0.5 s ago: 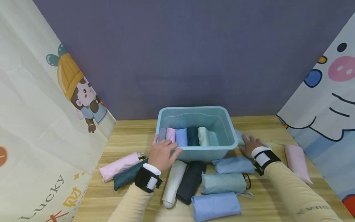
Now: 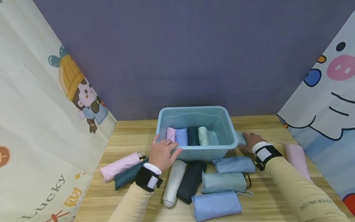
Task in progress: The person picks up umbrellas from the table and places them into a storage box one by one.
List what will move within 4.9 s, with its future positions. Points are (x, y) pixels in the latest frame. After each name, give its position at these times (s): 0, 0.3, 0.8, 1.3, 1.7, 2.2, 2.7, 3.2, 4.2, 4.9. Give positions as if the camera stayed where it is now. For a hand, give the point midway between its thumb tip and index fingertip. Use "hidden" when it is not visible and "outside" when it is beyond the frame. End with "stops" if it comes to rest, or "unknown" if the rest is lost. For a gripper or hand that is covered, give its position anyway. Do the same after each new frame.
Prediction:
pale teal folded umbrella: (242, 139) (242, 138) (242, 139) (242, 140) (243, 139) (250, 133) (252, 119) (232, 106) (205, 126) (209, 133)
right hand: (245, 140) (244, 139) (242, 140) (241, 140) (242, 138) (248, 127) (249, 108) (227, 94) (203, 115) (209, 126)

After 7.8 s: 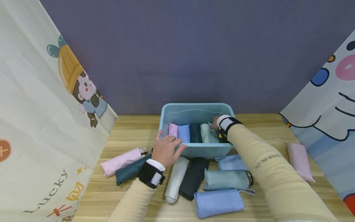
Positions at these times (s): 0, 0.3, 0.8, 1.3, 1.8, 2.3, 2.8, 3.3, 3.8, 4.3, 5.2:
pink folded umbrella with strap: (300, 162) (300, 162) (300, 162) (300, 162) (300, 162) (300, 162) (302, 163) (298, 160) (271, 151) (260, 149) (260, 150)
left hand: (185, 147) (185, 147) (185, 147) (185, 147) (184, 146) (178, 146) stops
right hand: (216, 127) (217, 121) (225, 110) (262, 102) (295, 119) (305, 139) (302, 150) (297, 152) (271, 145) (257, 141) (256, 139)

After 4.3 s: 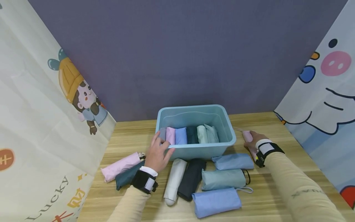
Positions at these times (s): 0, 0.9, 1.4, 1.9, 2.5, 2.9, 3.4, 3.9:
pink folded umbrella with strap: (251, 146) (251, 147) (251, 147) (252, 144) (252, 126) (236, 116) (207, 115) (187, 121)
right hand: (251, 139) (250, 137) (251, 136) (252, 132) (251, 111) (236, 100) (207, 99) (188, 108)

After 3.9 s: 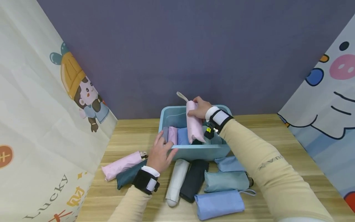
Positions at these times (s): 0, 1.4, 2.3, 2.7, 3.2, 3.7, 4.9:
pink folded umbrella with strap: (195, 122) (173, 132) (172, 132) (172, 133) (173, 133) (173, 134) (177, 132)
right hand: (192, 107) (171, 126) (172, 128) (171, 129) (172, 129) (171, 128) (191, 109)

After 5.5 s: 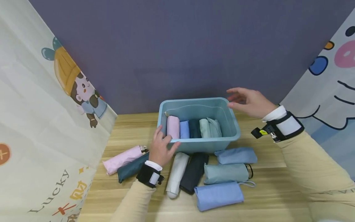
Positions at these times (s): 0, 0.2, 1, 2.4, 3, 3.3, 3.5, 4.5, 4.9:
light blue folded umbrella: (236, 155) (236, 155) (236, 155) (235, 156) (233, 156) (238, 154) (243, 154) (262, 129) (254, 114)
right hand: (229, 97) (246, 102) (242, 140) (237, 159) (237, 158) (242, 158) (247, 158) (263, 130) (256, 114)

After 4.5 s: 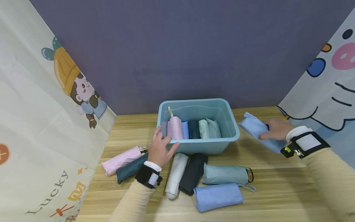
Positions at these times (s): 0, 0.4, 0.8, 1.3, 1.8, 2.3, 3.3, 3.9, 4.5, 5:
light blue folded umbrella: (261, 131) (255, 117) (236, 109) (206, 110) (190, 120) (188, 127) (185, 129) (184, 129) (183, 129) (180, 128)
right hand: (262, 131) (255, 115) (236, 107) (206, 109) (190, 119) (188, 125) (183, 127) (183, 127) (182, 133) (181, 133)

